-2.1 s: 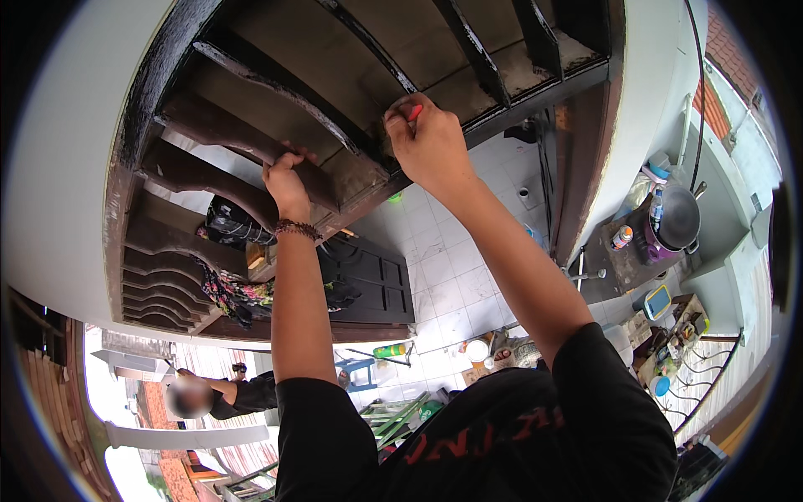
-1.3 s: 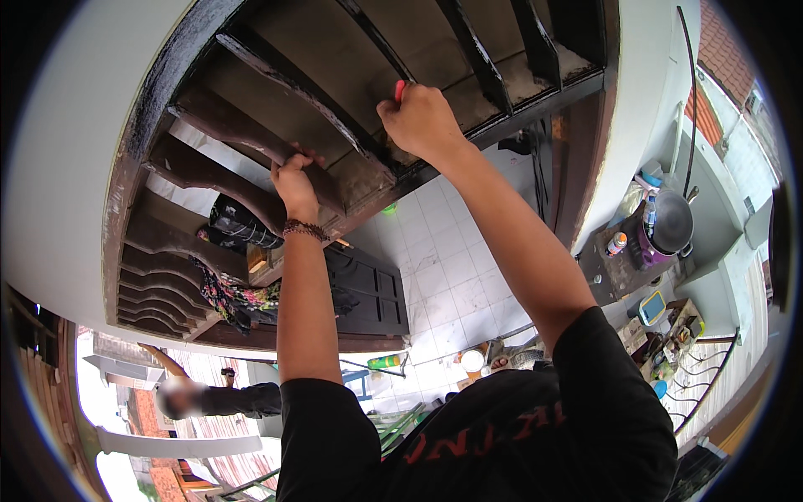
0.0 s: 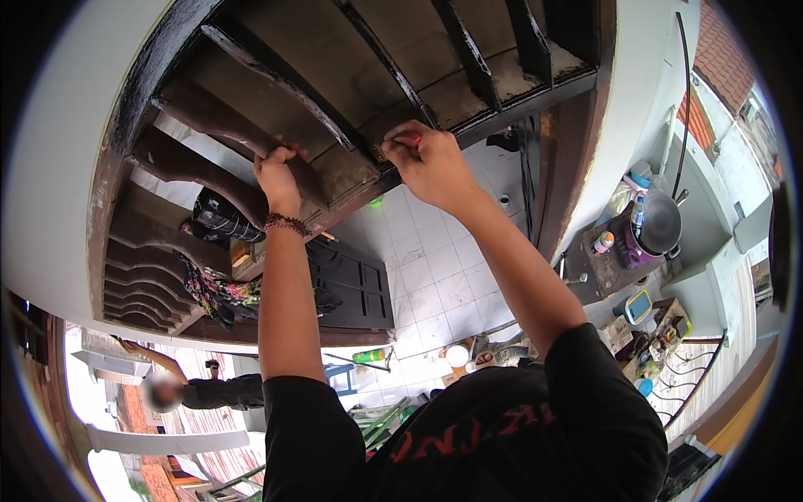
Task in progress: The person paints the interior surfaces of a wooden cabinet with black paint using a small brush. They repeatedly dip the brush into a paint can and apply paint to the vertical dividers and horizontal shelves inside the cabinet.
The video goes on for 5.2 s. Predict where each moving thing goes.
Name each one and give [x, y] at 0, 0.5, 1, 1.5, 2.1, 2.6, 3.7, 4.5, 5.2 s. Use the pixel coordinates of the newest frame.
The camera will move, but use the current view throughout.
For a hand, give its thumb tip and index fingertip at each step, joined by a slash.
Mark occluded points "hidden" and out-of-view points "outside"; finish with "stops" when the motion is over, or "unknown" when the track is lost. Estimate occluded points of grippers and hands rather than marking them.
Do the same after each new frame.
small paintbrush with red-tipped wooden handle: [397, 144] [413, 221] [565, 334] [557, 304] [372, 197] [378, 238] [429, 188] [405, 202] [154, 223]
left hand: [286, 151]/[282, 138] [288, 152]/[283, 137] [282, 157]/[278, 139] [275, 163]/[272, 146] [278, 161]/[274, 145] [279, 160]/[275, 145] [279, 160]/[276, 146] [300, 138]/[300, 130] [307, 124]/[304, 114]
right hand: [387, 144]/[390, 143] [421, 228]/[422, 212] [563, 329]/[563, 332] [561, 304]/[561, 303] [370, 230]/[366, 211] [377, 280]/[375, 261] [446, 187]/[438, 186] [404, 223]/[409, 201] [147, 226]/[149, 205]

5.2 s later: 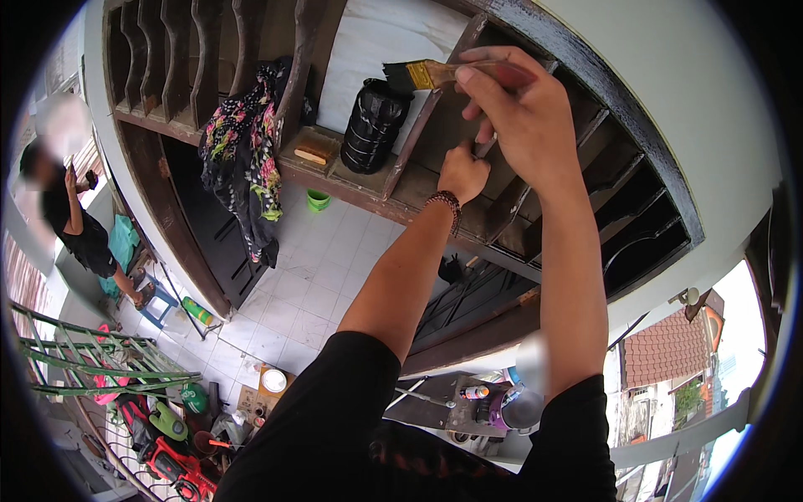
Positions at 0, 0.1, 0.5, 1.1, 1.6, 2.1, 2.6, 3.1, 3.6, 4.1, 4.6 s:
small paintbrush with red-tipped wooden handle: [449, 74] [432, 59] [398, 53] [413, 42] [396, 87] [383, 75] [411, 43] [397, 70] [418, 65] [416, 67] [394, 64]
right hand: [463, 73]/[462, 62] [439, 54]/[436, 46] [425, 67]/[414, 53] [415, 38]/[423, 34] [387, 72]/[398, 80] [374, 64]/[384, 69] [414, 23]/[420, 36] [392, 56]/[400, 57] [412, 52]/[415, 50] [414, 52]/[415, 49] [386, 50]/[396, 50]

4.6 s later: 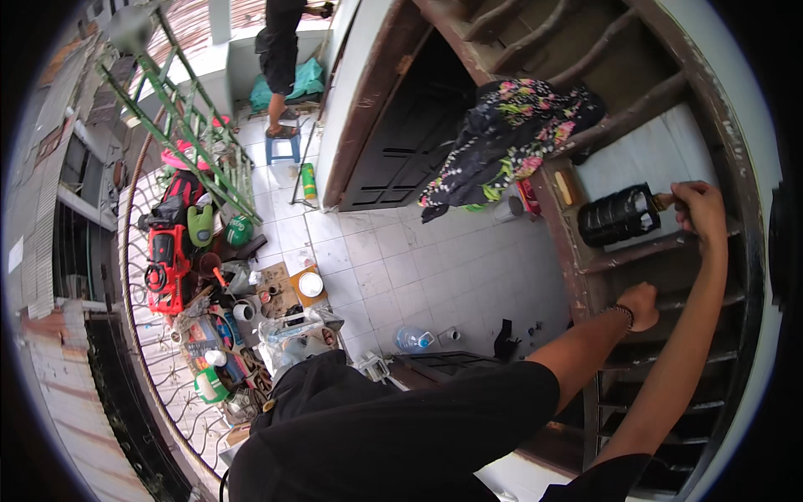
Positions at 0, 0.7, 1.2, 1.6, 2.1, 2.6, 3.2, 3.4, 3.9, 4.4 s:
small paintbrush with red-tipped wooden handle: [669, 198] [662, 213] [663, 213] [667, 210] [666, 216] [667, 215] [671, 217] [666, 216] stops
left hand: [648, 310]/[646, 302] [653, 333]/[650, 319] [659, 333]/[651, 318] [656, 331]/[652, 315] [649, 326]/[648, 313] [648, 325]/[649, 311] [648, 329]/[647, 314] [646, 329]/[648, 316] [655, 327]/[650, 316] [655, 326]/[653, 315]
right hand: [674, 184]/[677, 189] [670, 212]/[671, 203] [673, 210]/[673, 202] [675, 210]/[677, 200] [673, 214]/[676, 205] [680, 221]/[673, 209] [690, 212]/[681, 207] [681, 217]/[674, 209] [677, 202]/[681, 207] [672, 197]/[685, 203]

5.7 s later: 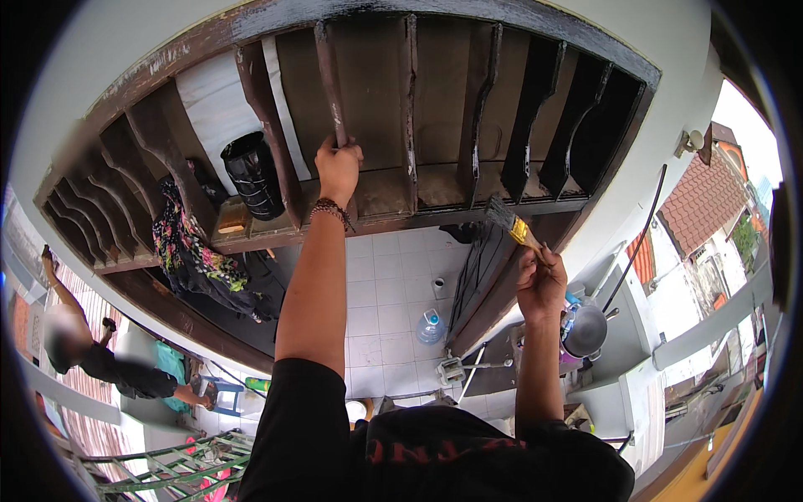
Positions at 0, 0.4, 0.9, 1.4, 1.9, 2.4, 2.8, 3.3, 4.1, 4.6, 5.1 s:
small paintbrush with red-tipped wooden handle: [529, 240] [512, 290] [479, 279] [465, 240] [454, 237] [449, 225] [442, 235] [452, 237] [457, 229] [457, 201] [461, 179]
left hand: [352, 149]/[352, 142] [331, 154]/[333, 142] [324, 154]/[325, 141] [324, 153]/[325, 139] [328, 154]/[329, 140] [328, 152]/[327, 139] [328, 153]/[329, 140] [331, 153]/[332, 141] stops
right hand: [546, 249]/[539, 240] [530, 295]/[521, 292] [498, 284]/[489, 278] [469, 250]/[470, 244] [452, 248]/[457, 242] [457, 234]/[455, 227] [460, 242]/[452, 235] [466, 247]/[460, 240] [467, 227]/[461, 224] [470, 202]/[463, 198] [473, 182]/[466, 178]

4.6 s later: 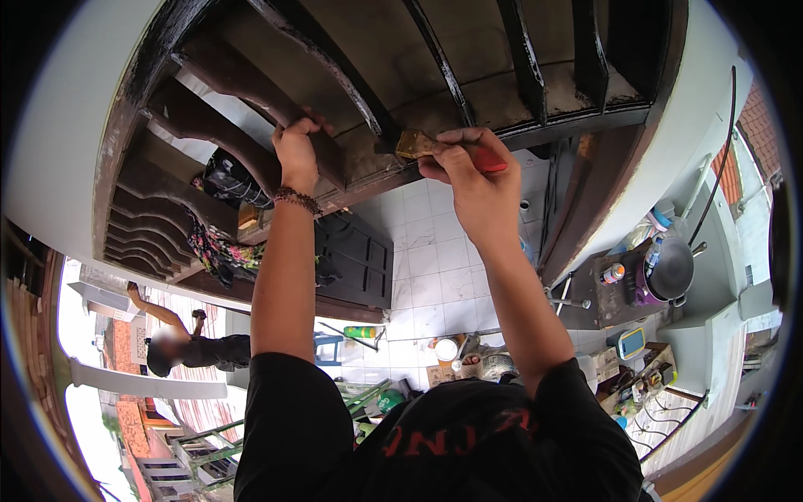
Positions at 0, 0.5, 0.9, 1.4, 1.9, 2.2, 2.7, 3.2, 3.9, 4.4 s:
small paintbrush with red-tipped wooden handle: [434, 148] [426, 120] [428, 137] [436, 123] outside [229, 13] outside [213, 22] [233, 32] [235, 42]
left hand: [310, 124]/[310, 110] [311, 123]/[311, 110] [316, 121]/[316, 108] [325, 119]/[325, 106] [326, 116]/[327, 105] [326, 115]/[328, 106] stops
right hand: [451, 145]/[444, 141] [441, 120]/[434, 116] [439, 139]/[437, 132] [447, 137]/[447, 117] outside outside outside [259, 46]/[226, 41] [293, 64]/[258, 69] [294, 54]/[261, 67]

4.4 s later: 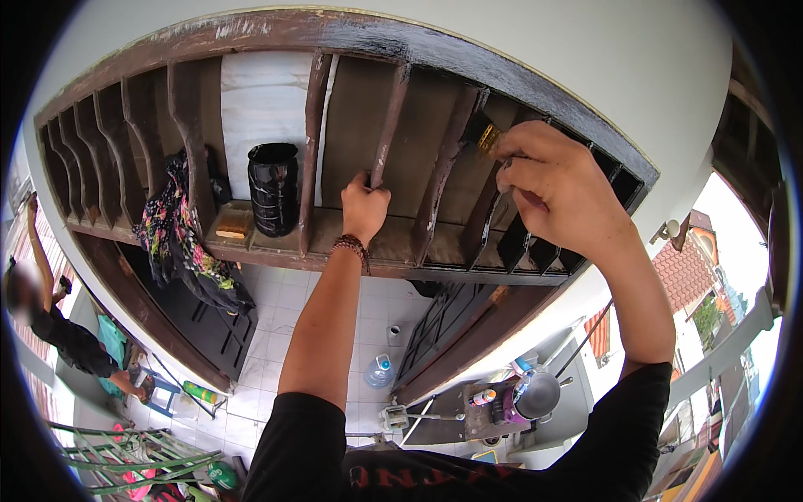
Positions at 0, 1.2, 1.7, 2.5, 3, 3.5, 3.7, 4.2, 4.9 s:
small paintbrush with red-tipped wooden handle: [497, 147] [509, 119] [533, 127] [565, 141] [497, 138] [478, 151] [469, 157] [452, 166] [454, 205]
left hand: [379, 191]/[377, 184] [387, 192]/[385, 182] [395, 177]/[390, 169] [390, 188]/[385, 181] [386, 190]/[380, 182] [385, 190]/[380, 180] [386, 190]/[380, 179] [383, 194]/[379, 185] [374, 192]/[373, 186]
right hand: [521, 192]/[513, 184] [535, 171]/[522, 164] unknown

